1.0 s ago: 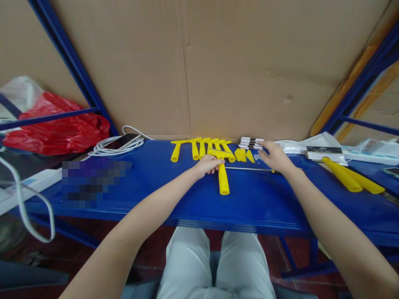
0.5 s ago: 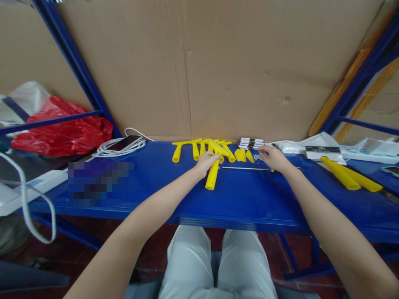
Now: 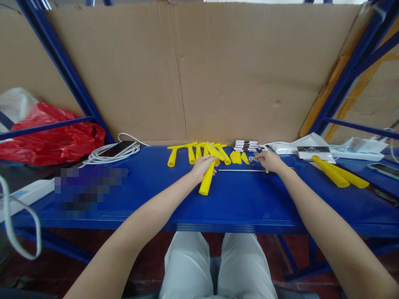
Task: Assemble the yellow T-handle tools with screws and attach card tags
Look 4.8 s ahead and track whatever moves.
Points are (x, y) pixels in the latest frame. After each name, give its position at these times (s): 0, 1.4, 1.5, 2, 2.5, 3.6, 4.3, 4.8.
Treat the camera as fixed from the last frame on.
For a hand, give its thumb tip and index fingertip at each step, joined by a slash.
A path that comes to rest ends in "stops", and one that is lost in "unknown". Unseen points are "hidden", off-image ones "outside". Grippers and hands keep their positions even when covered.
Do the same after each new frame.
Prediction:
right hand: (259, 159)/(252, 159) (253, 163)/(252, 166) (252, 161)/(250, 164) (229, 147)/(228, 148) (223, 155)/(223, 156) stops

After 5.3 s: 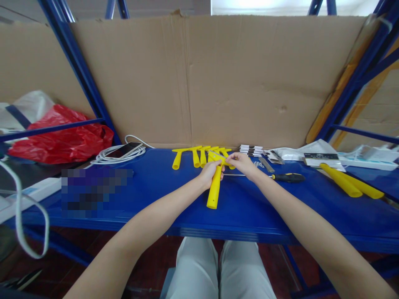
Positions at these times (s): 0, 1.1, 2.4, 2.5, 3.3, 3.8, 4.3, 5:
yellow T-handle tool: (216, 182) (215, 181) (215, 183) (214, 183) (209, 173) (213, 165) (210, 171) (213, 173)
left hand: (221, 161)/(222, 163) (221, 161)/(221, 163) (223, 162)/(224, 165) (223, 162)/(225, 165) (222, 163)/(222, 160) (219, 168)/(226, 153) (223, 159)/(219, 147) (224, 159)/(217, 150)
right hand: (225, 160)/(227, 161) (225, 162)/(227, 162) (228, 164)/(228, 164) (228, 164)/(229, 164) (228, 157)/(229, 158) (229, 151)/(229, 155) (262, 160)/(260, 163) (263, 169)/(263, 171)

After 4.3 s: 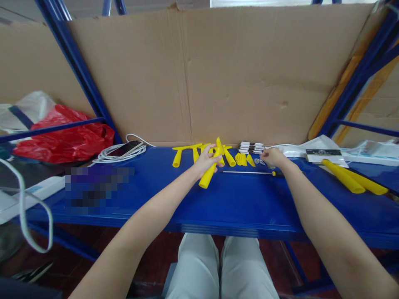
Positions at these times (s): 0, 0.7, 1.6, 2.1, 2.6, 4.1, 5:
yellow T-handle tool: (211, 169) (214, 170) (215, 171) (217, 174) (218, 175) stops
left hand: (223, 156)/(219, 145) (225, 157)/(217, 148) (226, 158)/(220, 148) (230, 160)/(224, 150) (231, 161)/(226, 151) (232, 163)/(226, 153) (233, 164)/(227, 152)
right hand: (263, 157)/(261, 159) (264, 166)/(264, 168) (244, 158)/(245, 157) (229, 148)/(234, 151) (233, 149)/(235, 150) (229, 155)/(231, 155) (229, 154)/(232, 155)

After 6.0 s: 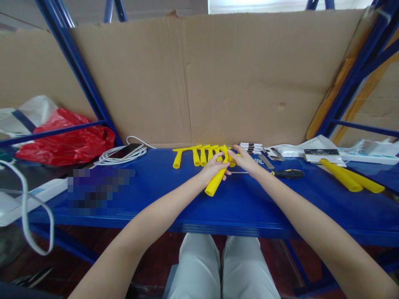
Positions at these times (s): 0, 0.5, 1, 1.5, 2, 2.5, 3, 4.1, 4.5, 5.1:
yellow T-handle tool: (218, 176) (216, 173) (215, 172) (214, 171) (215, 172) (215, 173) (215, 174) (216, 174) (214, 171) (210, 170)
black and yellow screwdriver: (276, 174) (276, 174) (276, 168) (270, 144) (278, 145) (279, 145) (279, 145) (279, 145) (275, 144) (269, 143)
left hand: (230, 163)/(225, 151) (225, 160)/(221, 149) (225, 158)/(219, 148) (223, 156)/(215, 147) (224, 157)/(217, 149) (225, 159)/(217, 149) (224, 160)/(218, 150) (225, 160)/(219, 150) (221, 158)/(215, 147) (217, 157)/(212, 147)
right hand: (228, 150)/(229, 145) (279, 167)/(279, 162) (287, 170)/(283, 167) (282, 143)/(274, 138) (289, 147)/(284, 143) (289, 147)/(286, 144) (289, 148)/(286, 143) (289, 147)/(287, 144) (286, 146)/(290, 137) (283, 147)/(292, 136)

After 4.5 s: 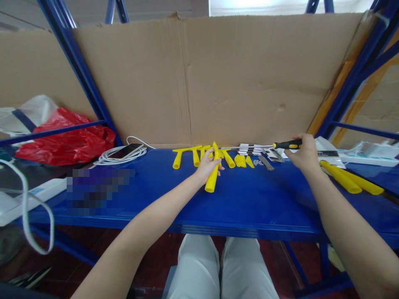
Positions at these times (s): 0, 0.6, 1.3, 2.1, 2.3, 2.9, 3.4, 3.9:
black and yellow screwdriver: (274, 145) (270, 144) (271, 144) (272, 145) (270, 143) stops
right hand: (285, 148)/(290, 139) (282, 148)/(291, 138) (297, 130)/(294, 136) (304, 129)/(297, 136) (306, 133)/(297, 138) (299, 132)/(297, 140) (299, 133)/(302, 142) (299, 134)/(305, 143)

